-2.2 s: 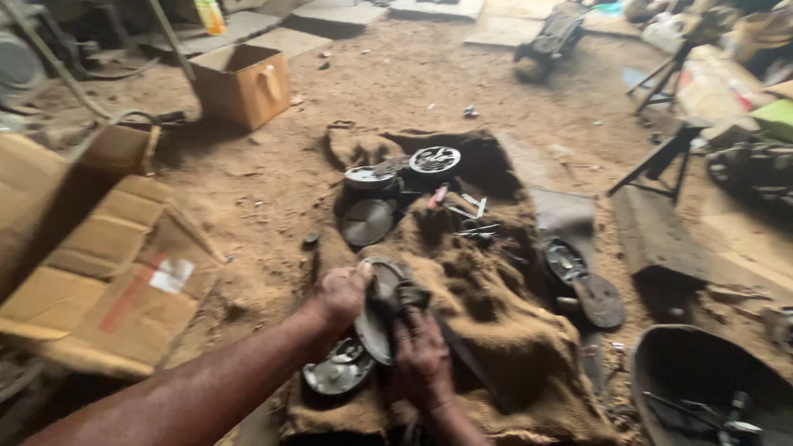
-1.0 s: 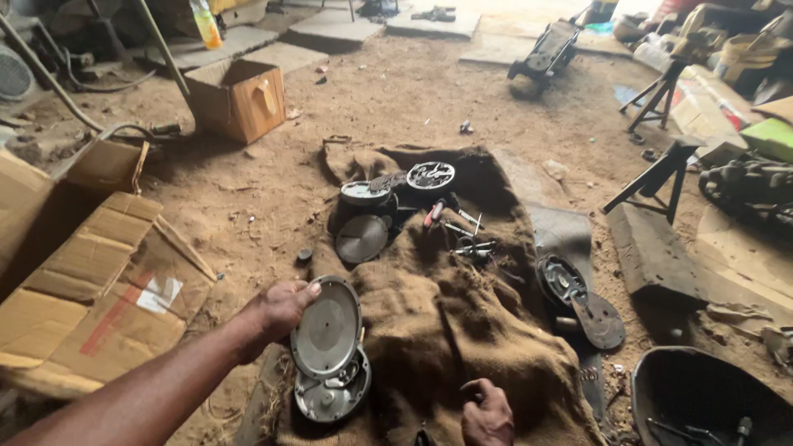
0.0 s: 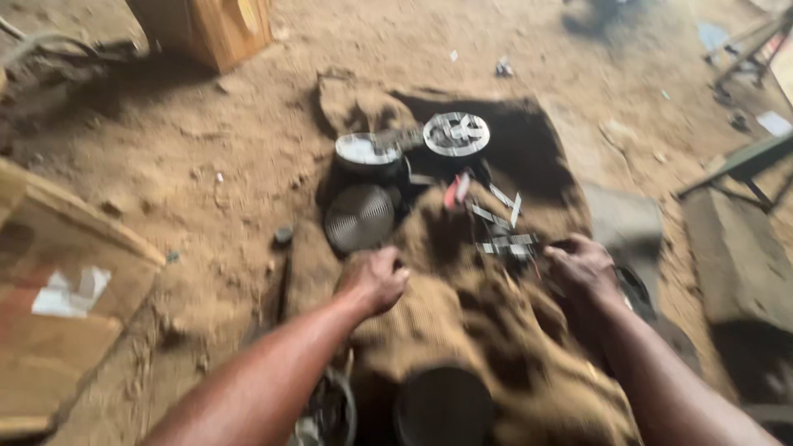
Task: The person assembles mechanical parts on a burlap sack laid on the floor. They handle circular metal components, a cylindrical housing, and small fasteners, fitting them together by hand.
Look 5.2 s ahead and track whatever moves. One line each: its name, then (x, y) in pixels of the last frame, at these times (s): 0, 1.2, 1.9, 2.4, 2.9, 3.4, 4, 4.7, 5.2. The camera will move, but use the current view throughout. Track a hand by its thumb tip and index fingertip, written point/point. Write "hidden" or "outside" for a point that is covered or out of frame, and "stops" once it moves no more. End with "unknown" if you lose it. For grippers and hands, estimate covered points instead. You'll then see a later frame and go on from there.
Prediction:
round metal housing with maze-like channels: (456, 135) (464, 122) (444, 122) (424, 155) (442, 166) (428, 264) (428, 296) stops
round metal casing with hub and holes: (368, 151) (368, 151) (368, 151) (368, 151) (368, 151) (368, 151) (347, 152) (374, 241) (336, 332)
left hand: (406, 269)/(398, 263) (392, 245)/(369, 215) (381, 247)/(359, 217) (365, 256)/(342, 228) (364, 253)/(343, 226) (362, 250)/(340, 225) (360, 252)/(338, 225) (350, 264)/(334, 232) (358, 255)/(333, 229)
right hand: (550, 253)/(548, 252) (493, 140)/(493, 141) (475, 149)/(479, 141) (444, 160)/(451, 174) (472, 189)/(463, 181) (465, 241)/(470, 238) (353, 179)/(352, 162) (387, 261)/(383, 253) (377, 226)/(371, 203)

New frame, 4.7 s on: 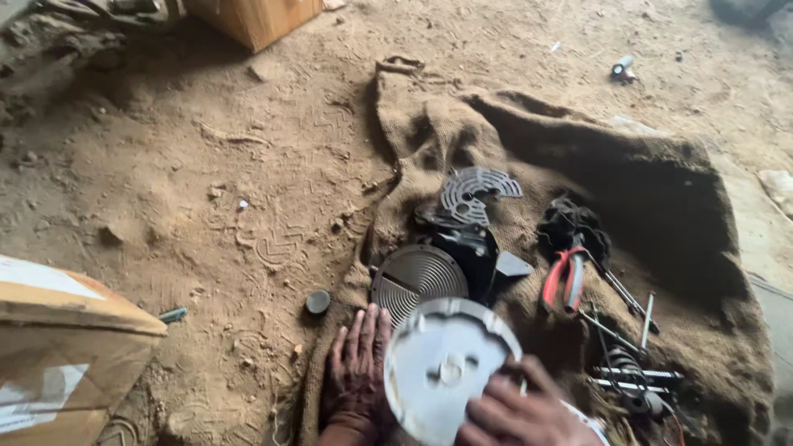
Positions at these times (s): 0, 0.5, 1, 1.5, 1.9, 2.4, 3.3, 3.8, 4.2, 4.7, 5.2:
round metal housing with maze-like channels: (587, 429) (587, 429) (587, 429) (587, 429) (587, 429) (587, 429) (587, 429) (587, 429) (587, 429) (587, 429) outside
round metal casing with hub and holes: (451, 369) outside stops
large grooved metal disc: (419, 282) (420, 294) (448, 283) (455, 427) outside outside stops
small grooved metal disc with notch: hidden hidden (409, 276) (409, 276) (409, 276) (420, 281) outside outside stops
left hand: (400, 360)/(382, 307) (417, 361)/(381, 310) (423, 359)/(373, 305) (404, 351)/(379, 308) (387, 373)/(389, 330) (387, 374)/(388, 332) (380, 387)/(379, 335) outside/(361, 420) outside unknown
right hand: (476, 434)/(469, 415) (456, 325)/(450, 280) (480, 278)/(483, 270) (484, 404)/(511, 360) outside/(452, 441) (425, 291)/(437, 261) outside outside outside outside outside

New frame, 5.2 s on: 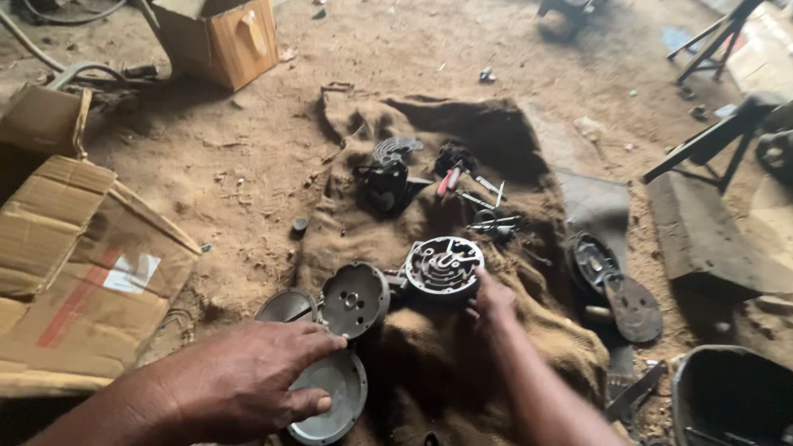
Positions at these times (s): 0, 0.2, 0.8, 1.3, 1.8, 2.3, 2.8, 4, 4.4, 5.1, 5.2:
round metal housing with maze-like channels: (444, 266) (440, 265) (464, 320) (422, 316) (383, 339) (417, 332) (440, 342) (475, 375) (450, 368) (451, 364) (448, 371)
dark cleaning rag: hidden hidden hidden hidden hidden (527, 355) (471, 337) (505, 334) (490, 343) (501, 323) (489, 351)
left hand: (319, 405)/(331, 344) (328, 411)/(337, 340) (384, 337)/(347, 323) (377, 307)/(370, 313) (354, 303)/(352, 329) (405, 306)/(391, 303) (432, 335)/(408, 329) (458, 415)/(449, 368) (442, 400)/(429, 366) (429, 405)/(411, 369) (426, 403)/(409, 359)
right hand: (478, 269)/(478, 279) (456, 269)/(473, 288) (479, 337)/(462, 334) (442, 360)/(432, 346) (460, 359)/(457, 343) (592, 316)/(594, 306) (458, 355)/(479, 324) (519, 339)/(513, 326) (468, 379)/(472, 349) (504, 357)/(492, 322) (491, 363)/(486, 332)

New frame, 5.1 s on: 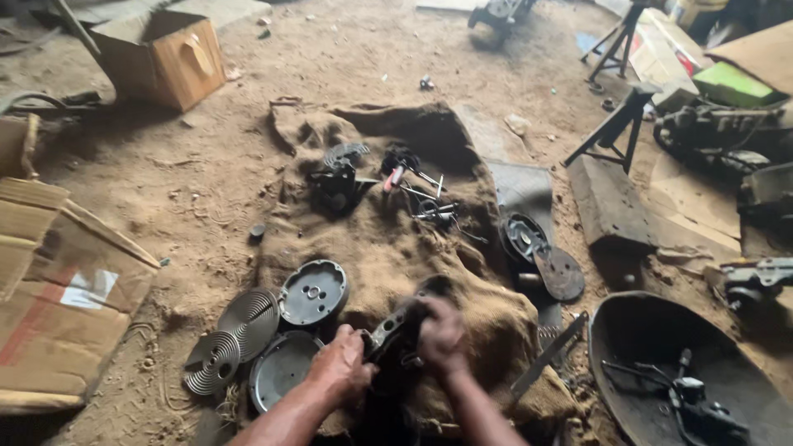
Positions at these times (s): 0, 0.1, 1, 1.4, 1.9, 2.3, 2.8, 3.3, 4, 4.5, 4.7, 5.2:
round metal housing with maze-like channels: (394, 341) (393, 348) (393, 364) (409, 348) (410, 350) (407, 354) (420, 337) (438, 343) (424, 341) (399, 361) (369, 373) (404, 360)
dark cleaning rag: (431, 297) (423, 323) (434, 348) (443, 307) (421, 307) (420, 306) (438, 297) (464, 309) (455, 312) (424, 323) (408, 319) (435, 333)
left hand: (375, 376)/(358, 348) (373, 375)/(356, 341) (352, 387)/(362, 352) (367, 405)/(362, 330) (406, 369)/(397, 332) (393, 367)/(386, 348) (406, 361)/(398, 326) (408, 376)/(400, 332) (404, 372)/(395, 327) (391, 369)/(391, 334) (388, 375)/(381, 360) (390, 371)/(395, 336)
right hand: (435, 325)/(424, 298) (426, 333)/(420, 307) (444, 371)/(440, 338) (429, 321)/(426, 302) (413, 335)/(402, 320) (419, 347)/(408, 317) (441, 313)/(443, 296) (460, 323)/(457, 310) (452, 311)/(439, 305) (422, 320)/(413, 328) (375, 342)/(366, 331) (429, 335)/(417, 334)

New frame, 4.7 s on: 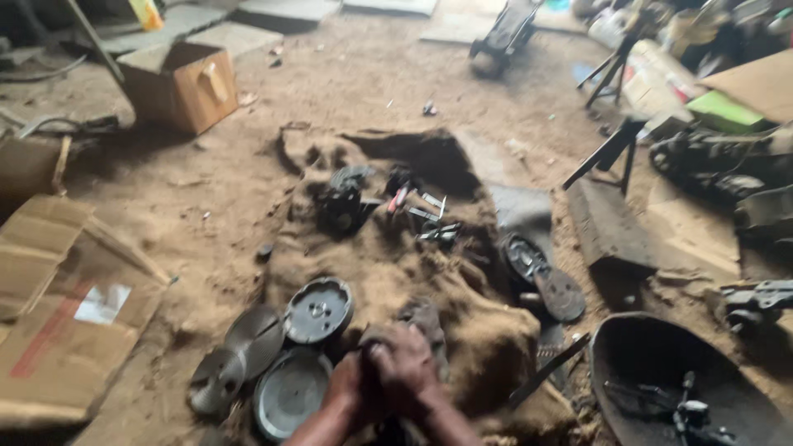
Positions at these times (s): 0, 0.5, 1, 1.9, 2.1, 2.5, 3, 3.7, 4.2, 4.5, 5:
round metal housing with maze-like channels: (375, 378) (410, 365) (416, 369) (399, 350) (362, 365) (401, 358) (399, 345) (429, 344) (395, 347) (400, 354) (389, 359)
dark cleaning rag: (415, 325) (440, 340) (439, 339) (411, 317) (396, 318) (423, 320) (439, 327) (481, 306) (432, 320) (467, 339) (401, 321)
left hand: (395, 381)/(387, 366) (397, 376)/(402, 342) (395, 381)/(407, 344) (398, 370)/(397, 327) (370, 335)/(375, 341) (385, 373)/(393, 336) (385, 348)/(387, 320) (398, 374)/(396, 344) (379, 370)/(375, 346) (374, 379)/(379, 350) (392, 381)/(384, 343)
right hand: (382, 347)/(373, 336) (434, 342)/(423, 341) (435, 331)/(418, 330) (411, 325)/(410, 313) (378, 344)/(380, 308) (425, 323)/(415, 325) (451, 310)/(439, 300) (489, 302)/(483, 303) (430, 344)/(431, 326) (481, 334)/(467, 330) (411, 321)/(396, 315)

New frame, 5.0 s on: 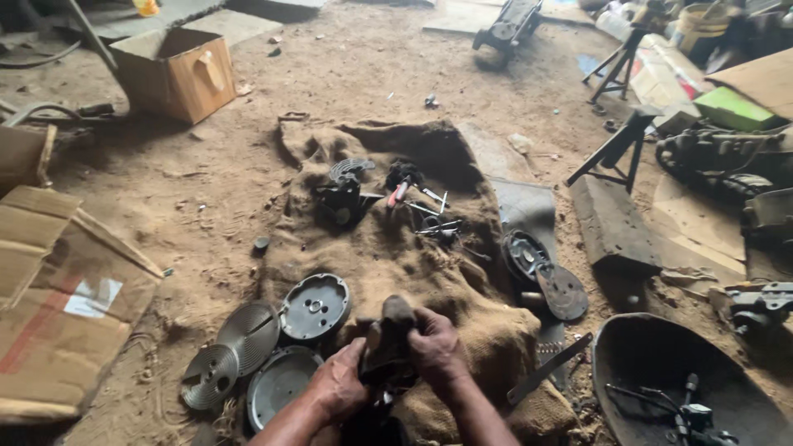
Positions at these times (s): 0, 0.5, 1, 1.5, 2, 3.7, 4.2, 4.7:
round metal housing with maze-like channels: (382, 365) (411, 360) (396, 361) (399, 356) (396, 364) (371, 397) stops
dark cleaning rag: (395, 327) (470, 336) (427, 335) (452, 319) (488, 369) (475, 326) (461, 375) (487, 336)
left hand: (384, 389)/(377, 348) (406, 367)/(406, 345) (384, 379)/(384, 354) (384, 356)/(367, 338) (365, 339)/(373, 370) unknown
right hand: (405, 327)/(390, 320) (487, 322)/(469, 309) (442, 347)/(438, 328) (452, 328)/(449, 324) (509, 372)/(502, 377) (481, 336)/(491, 323) (455, 372)/(470, 353) (472, 340)/(493, 324)

